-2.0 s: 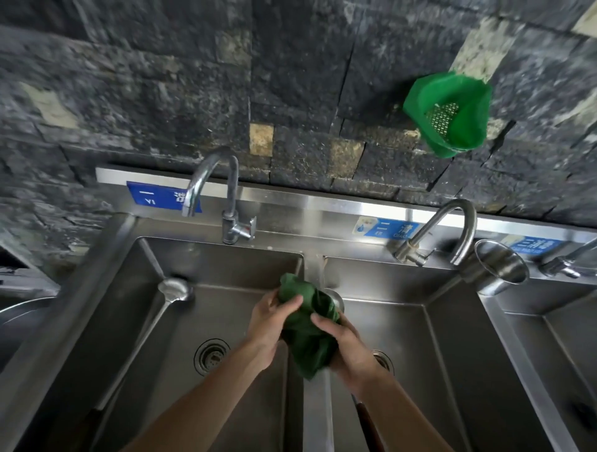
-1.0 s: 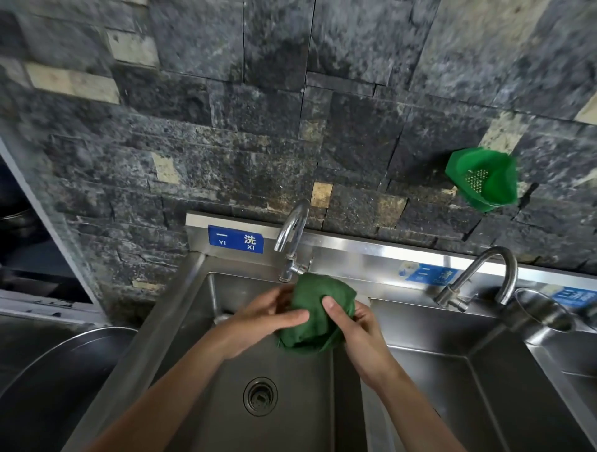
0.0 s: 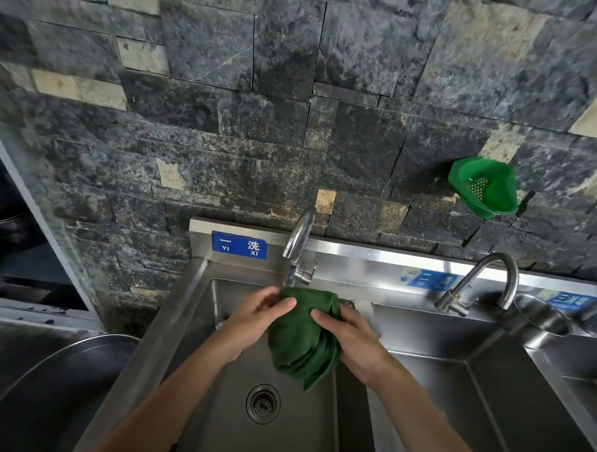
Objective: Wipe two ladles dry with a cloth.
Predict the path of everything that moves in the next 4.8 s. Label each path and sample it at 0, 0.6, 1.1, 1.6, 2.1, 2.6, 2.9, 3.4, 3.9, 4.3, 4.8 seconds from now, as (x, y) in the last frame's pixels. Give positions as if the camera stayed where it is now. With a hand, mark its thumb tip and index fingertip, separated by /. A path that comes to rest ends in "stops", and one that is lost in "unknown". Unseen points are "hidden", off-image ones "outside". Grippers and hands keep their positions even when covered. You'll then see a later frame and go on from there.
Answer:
green cloth: (304, 337) (288, 346) (270, 336) (269, 326) (297, 321) (261, 340) (238, 374) (195, 414) (200, 416) (192, 403) (165, 402)
steel ladle with wooden handle: (249, 342) (249, 342) (249, 342) (249, 342) (249, 342) (249, 342) (249, 342) (186, 357) (192, 360) (193, 345) (175, 334)
left hand: (298, 301)/(296, 296) (286, 340)/(286, 326) (270, 317)/(260, 315) (258, 299)/(251, 298) (290, 354)/(294, 320) (247, 339)/(265, 336) (222, 371)/(232, 370) outside/(170, 427) (183, 451)/(182, 447) (190, 416)/(182, 421) (174, 437)/(164, 439)
right hand: (312, 315)/(304, 307) (291, 347)/(300, 339) (278, 331)/(289, 317) (280, 336)/(276, 327) (285, 321)/(282, 317) (268, 370)/(255, 322) (252, 399)/(232, 358) outside/(182, 418) (211, 445)/(190, 408) (206, 414)/(181, 388) (182, 431)/(138, 405)

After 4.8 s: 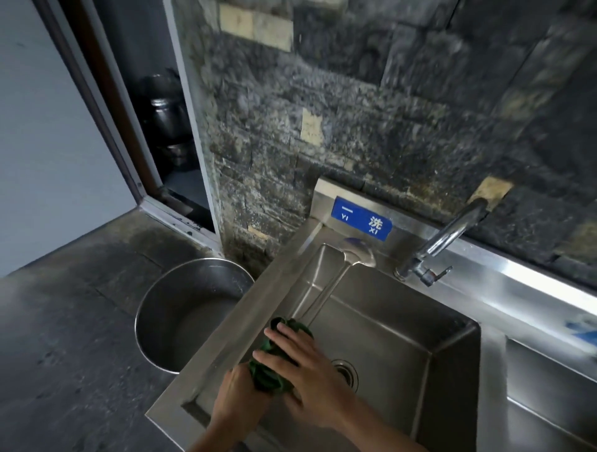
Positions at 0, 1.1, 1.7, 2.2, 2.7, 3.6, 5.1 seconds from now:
green cloth: (276, 356) (443, 27) outside outside hidden hidden outside
steel ladle with wooden handle: (312, 310) hidden outside hidden outside hidden outside
left hand: (274, 387)/(268, 387) (392, 151)/(375, 155) (431, 109)/(402, 124) (456, 116)/(425, 149) (468, 86)/(427, 59) (547, 126)/(495, 144) outside
right hand: (284, 389)/(255, 349) (471, 59)/(380, 37) outside (556, 11)/outside unknown

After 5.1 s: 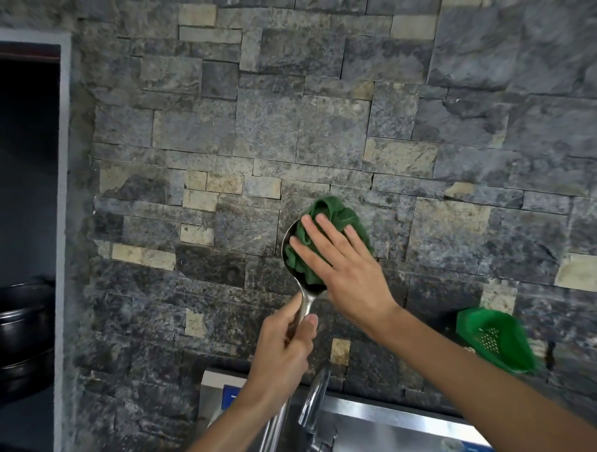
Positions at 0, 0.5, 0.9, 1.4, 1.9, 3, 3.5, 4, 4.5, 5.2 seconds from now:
green cloth: (326, 238) (346, 273) (310, 259) (367, 284) (300, 263) (327, 354) (324, 272) (298, 275) (316, 290) outside
steel ladle with wooden handle: (294, 345) (256, 350) (268, 353) (236, 348) (250, 359) (167, 391) (179, 388) (211, 377) (231, 405) outside
left hand: (315, 310)/(327, 290) (282, 313)/(290, 296) (299, 316)/(305, 329) (264, 311)/(267, 290) (293, 339)/(302, 317) (255, 365)/(268, 347) (278, 345)/(286, 324) (276, 336)/(282, 315) (286, 365)/(291, 339) (368, 409)/(377, 396)
right hand: (333, 267)/(299, 234) (358, 299)/(319, 274) (314, 297)/(291, 243) (389, 312)/(342, 275) (300, 280)/(270, 250) (349, 376)/(313, 369) (331, 279)/(318, 251) (302, 297)/(292, 263) (315, 298)/(315, 271) (401, 444)/(403, 433)

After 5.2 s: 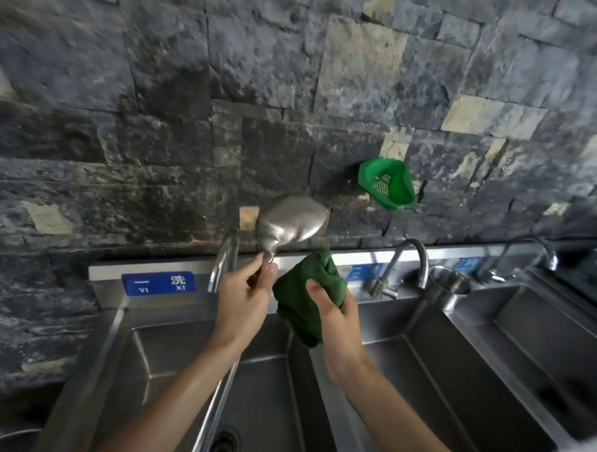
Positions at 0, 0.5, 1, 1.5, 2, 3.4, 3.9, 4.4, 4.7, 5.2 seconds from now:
green cloth: (308, 294) (371, 384) (408, 379) (372, 386) (361, 386) (402, 336) (420, 347) (363, 364) (332, 391) (328, 405)
steel ladle with wooden handle: (235, 359) (355, 393) (385, 404) (359, 432) (344, 443) (344, 432) stops
left hand: (273, 264)/(282, 251) (347, 304)/(354, 308) (391, 372)/(393, 373) (352, 387)/(358, 384) (348, 389)/(352, 385) (394, 325)/(392, 322) (429, 318)/(429, 316) (338, 348)/(329, 346) (307, 378)/(302, 390) (311, 405)/(315, 412)
right hand: (306, 285)/(308, 275) (363, 377)/(356, 374) (395, 388)/(398, 381) (359, 395)/(364, 386) (355, 393)/(357, 386) (402, 339)/(397, 320) (412, 374)/(395, 325) (381, 364)/(368, 356) (352, 379)/(348, 380) (337, 387)/(333, 397)

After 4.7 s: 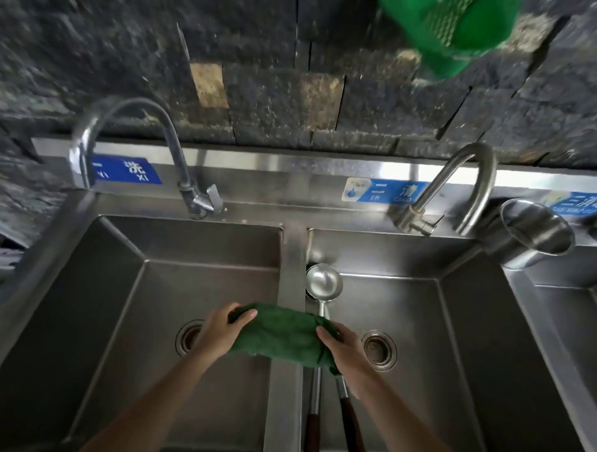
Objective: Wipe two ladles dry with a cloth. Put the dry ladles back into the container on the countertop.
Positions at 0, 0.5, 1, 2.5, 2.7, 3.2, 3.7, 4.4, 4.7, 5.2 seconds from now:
steel ladle with wooden handle: (317, 373) (317, 373) (317, 373) (356, 366) (376, 378) outside outside hidden hidden hidden
steel ladle with wooden handle: (340, 377) (340, 377) (340, 377) (365, 366) (386, 381) outside outside hidden hidden hidden
left hand: (257, 313)/(247, 325) (272, 335)/(275, 343) (366, 341)/(372, 346) (374, 395)/(360, 370) (390, 418)/(390, 414) outside unknown
right hand: (316, 328)/(316, 326) (304, 327)/(299, 336) (358, 344)/(352, 345) (358, 338)/(354, 344) (381, 344)/(379, 353) (470, 432)/outside unknown

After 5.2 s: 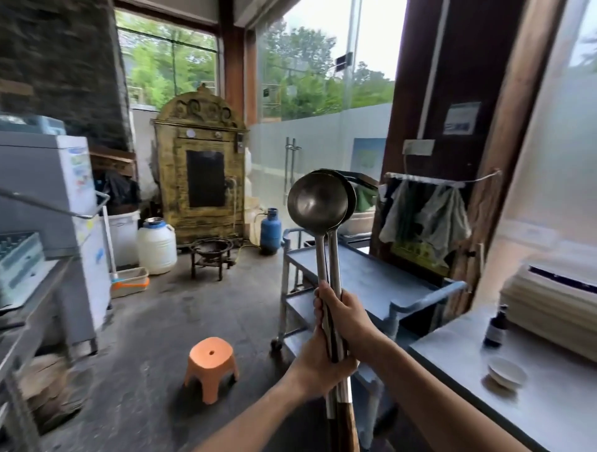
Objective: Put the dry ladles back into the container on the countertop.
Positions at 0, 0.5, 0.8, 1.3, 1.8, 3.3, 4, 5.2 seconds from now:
steel ladle with wooden handle: (326, 312) (392, 303) (422, 309) (516, 352) outside outside outside outside
steel ladle with wooden handle: (337, 312) (402, 305) (434, 313) (534, 361) outside outside outside outside
left hand: (353, 358)/(347, 323) (406, 362)/(408, 335) (434, 374)/(440, 350) (528, 436)/(529, 414) outside outside outside outside
right hand: (320, 282)/(315, 302) (388, 281)/(381, 294) (419, 288)/(410, 304) (516, 320)/(501, 341) outside outside outside outside

